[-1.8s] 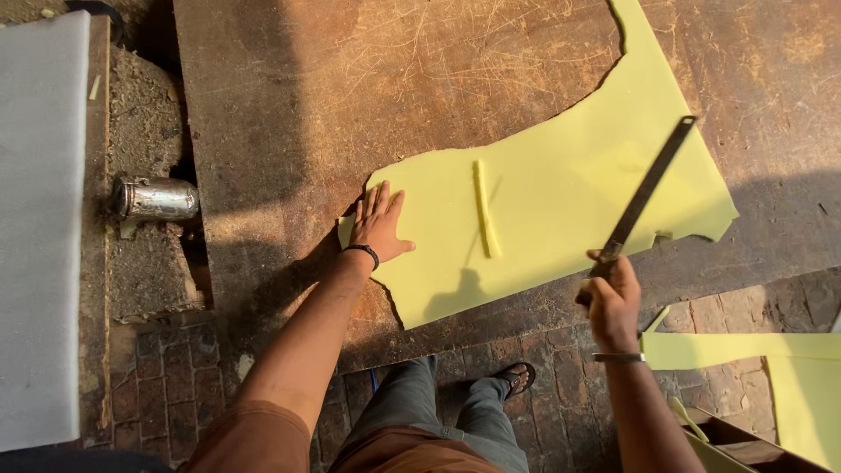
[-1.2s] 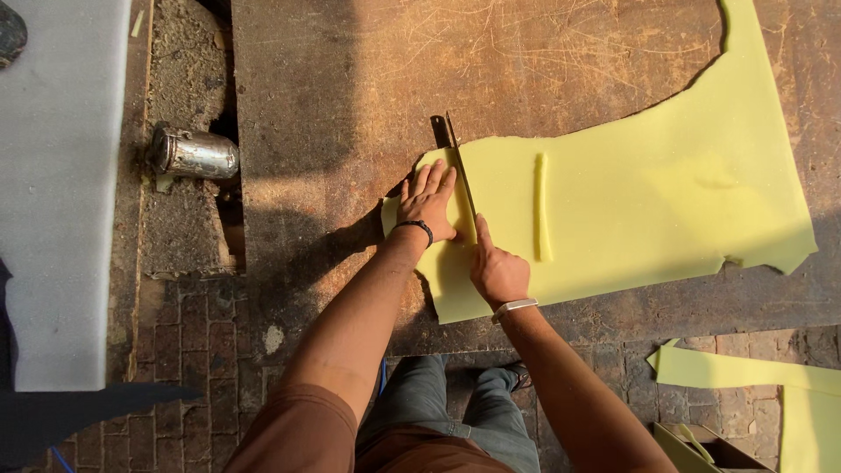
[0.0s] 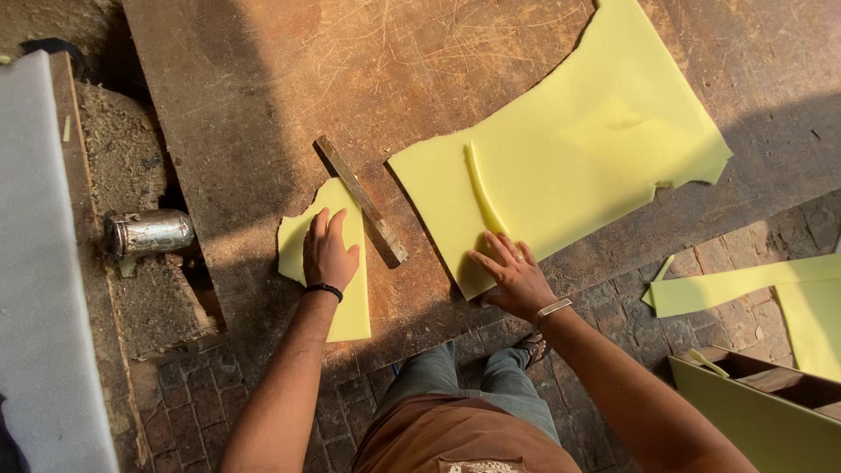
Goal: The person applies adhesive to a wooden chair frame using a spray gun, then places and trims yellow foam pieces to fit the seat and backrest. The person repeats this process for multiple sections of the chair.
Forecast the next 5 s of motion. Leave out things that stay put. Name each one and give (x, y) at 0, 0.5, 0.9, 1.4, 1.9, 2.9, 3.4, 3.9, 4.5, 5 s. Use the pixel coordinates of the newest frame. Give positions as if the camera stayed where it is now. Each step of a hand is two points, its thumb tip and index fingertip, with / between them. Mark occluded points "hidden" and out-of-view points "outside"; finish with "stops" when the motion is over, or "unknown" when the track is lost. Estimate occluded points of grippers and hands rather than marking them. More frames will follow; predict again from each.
large yellow foam sheet with a curved tail: (565, 151) (632, 155) outside outside outside outside outside outside outside outside
thin yellow foam strip: (481, 191) (575, 162) (728, 293) (777, 218) outside hidden hidden hidden hidden hidden
jagged yellow foam offcut: (326, 260) (380, 268) (380, 268) hidden hidden hidden hidden hidden hidden hidden
left hand: (355, 246)/(342, 209) (523, 243)/(537, 175) (718, 270)/(728, 259) (803, 350)/outside outside outside outside outside outside outside
right hand: (484, 300)/(471, 249) (614, 244)/(614, 228) (824, 451)/outside outside outside outside outside outside outside outside

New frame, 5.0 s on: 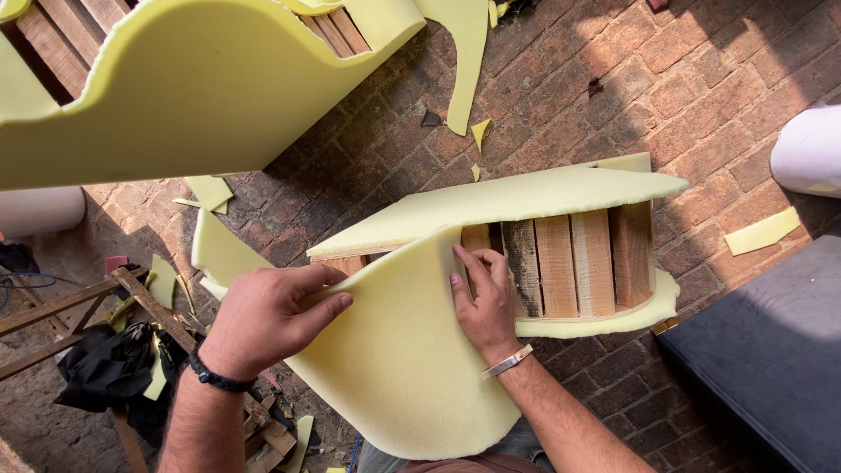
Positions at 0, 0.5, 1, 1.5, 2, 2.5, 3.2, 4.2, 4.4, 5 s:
large yellow foam sheet with a curved tail: (401, 348) (372, 348) (354, 348) (335, 341) (371, 369) (360, 320) (347, 308) (340, 298) (339, 325) (362, 298)
left hand: (344, 298)/(343, 280) (322, 309)/(320, 291) (322, 293)/(311, 284) (315, 294)/(295, 283) (314, 290)/(305, 251) (411, 346)/(429, 307) (418, 323)/(421, 312) (428, 326)/(417, 322) (428, 348)/(435, 327) (376, 332)/(354, 281)
right hand: (455, 276)/(461, 248) (417, 291)/(437, 238) (383, 309)/(410, 265) (315, 328)/(331, 285) (315, 316)/(336, 272) (459, 384)/(470, 366) (423, 352)/(413, 354) (430, 362)/(430, 355) (417, 385)/(446, 343) (404, 313)/(434, 271)

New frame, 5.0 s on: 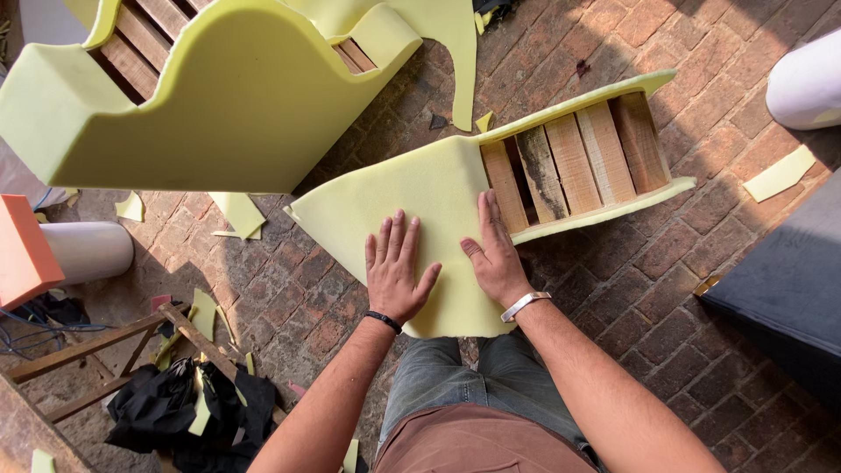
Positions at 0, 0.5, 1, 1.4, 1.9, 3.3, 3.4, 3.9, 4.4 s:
long metal cutting blade: hidden hidden hidden hidden outside outside outside (137, 454) (271, 301)
large yellow foam sheet with a curved tail: (420, 236) (433, 252) (427, 245) (397, 238) (417, 234) (423, 261) (423, 261) (423, 261) (411, 297)
left hand: (439, 261)/(414, 215) (431, 218)/(400, 172) (430, 205)/(405, 159) (413, 287)/(397, 244) (372, 395)/(372, 381) outside outside (316, 447)/(310, 411) (362, 248)/(348, 228)
right hand: (462, 241)/(485, 194) (437, 188)/(479, 135) (439, 240)/(445, 189) (413, 246)/(422, 195) (379, 288)/(357, 230) outside outside (310, 417)/(313, 393) (372, 316)/(376, 281)

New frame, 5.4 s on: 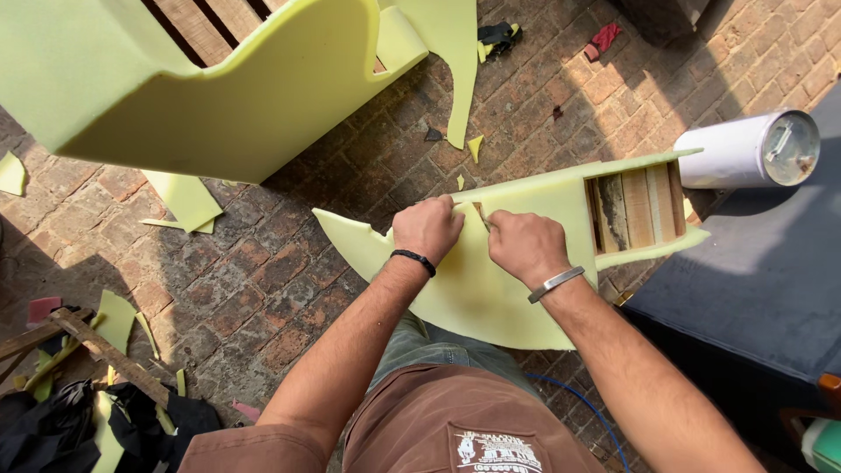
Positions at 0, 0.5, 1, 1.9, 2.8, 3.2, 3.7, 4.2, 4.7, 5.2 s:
long metal cutting blade: (481, 215) (529, 291) (600, 347) (662, 414) (707, 448) outside (754, 449) (811, 413) (782, 362) (771, 328)
large yellow foam sheet with a curved tail: (473, 269) (460, 290) (445, 284) (418, 317) (400, 297) stops
left hand: (464, 219)/(448, 218) (459, 223)/(450, 220) (437, 268)/(425, 259) (452, 330)/(442, 321) (540, 300)/(525, 300) (541, 301)/(526, 302) (537, 299)/(521, 303) (532, 302)/(516, 307) (530, 305)/(513, 309) (531, 309)/(513, 316)
right hand: (496, 226)/(496, 224) (550, 292)/(545, 280) (604, 319)/(593, 303) (672, 345)/(656, 320) (603, 315)/(598, 309) (612, 326)/(608, 318) (634, 315)/(630, 308) (671, 288)/(661, 278) (674, 275)/(667, 267) (670, 258)/(661, 252)

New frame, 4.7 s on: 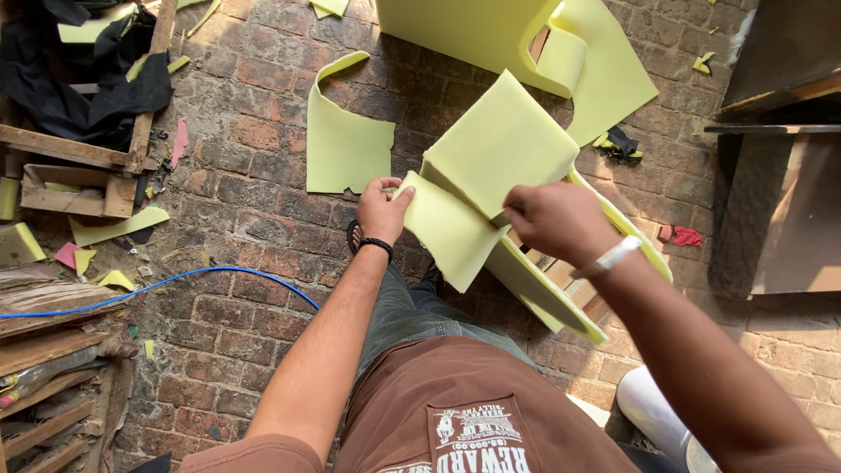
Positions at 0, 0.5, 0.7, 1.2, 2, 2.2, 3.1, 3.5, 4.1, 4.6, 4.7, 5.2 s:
long metal cutting blade: (502, 219) (523, 220) (527, 241) (585, 95) (477, 209) (464, 190) (427, 135) (392, 138) (201, 105) (0, 118) outside outside
rectangular yellow foam offcut: (449, 231) (458, 226) (452, 223) (418, 197) (382, 233) (379, 197) (513, 214) (421, 252) (64, 235) outside outside outside
left hand: (411, 189)/(397, 183) (407, 187)/(392, 179) (408, 189)/(392, 181) (385, 194)/(377, 188) (420, 178)/(415, 183) (445, 164)/(420, 147) (470, 175)/(473, 179) (405, 163)/(416, 171) (137, 228)/(183, 220) (17, 228)/(67, 218) (12, 234)/(55, 220) (12, 274)/(51, 262)
right hand: (517, 212)/(520, 210) (530, 212)/(530, 212) (536, 228)/(539, 226) (656, 183)/(645, 179) (524, 253)/(528, 253) (508, 238)/(514, 238) (470, 218)/(467, 218) (455, 226)/(452, 220) (300, 199)/(302, 190) (165, 195)/(171, 188) (150, 186)/(156, 181) (79, 175)/(90, 171)

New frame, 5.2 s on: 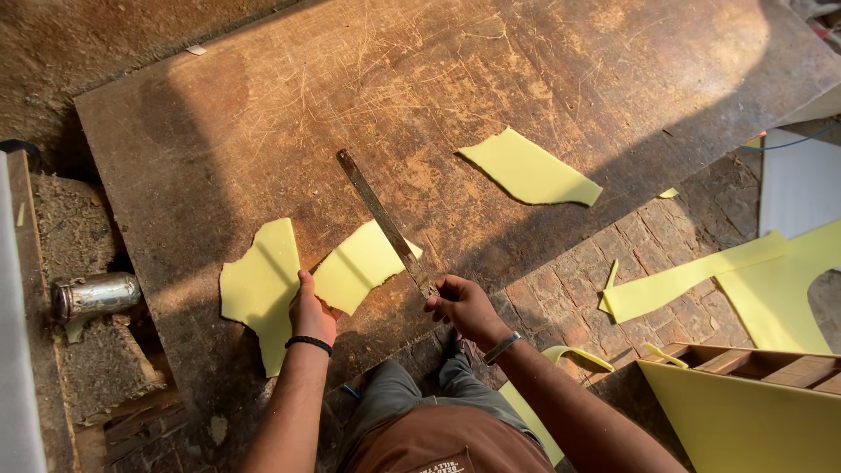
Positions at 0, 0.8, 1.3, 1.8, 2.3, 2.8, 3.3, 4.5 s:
long metal cutting blade: (386, 226) (361, 194) (368, 186) (349, 114) hidden hidden hidden hidden
rectangular yellow foam offcut: (363, 265) (273, 135) (293, 87) (293, 87) hidden hidden hidden hidden
foam-padded wooden chair frame with slats: (657, 440) (657, 440) (657, 440) (657, 440) (657, 440) (657, 440) outside outside
left hand: (301, 273)/(317, 271) (350, 242)/(353, 238) (377, 222)/(386, 222) (413, 192)/(413, 186) (603, 358)/(603, 354) outside outside outside
right hand: (429, 299)/(433, 298) (383, 261)/(384, 263) (392, 256)/(387, 256) (492, 336)/(486, 330) outside outside outside outside

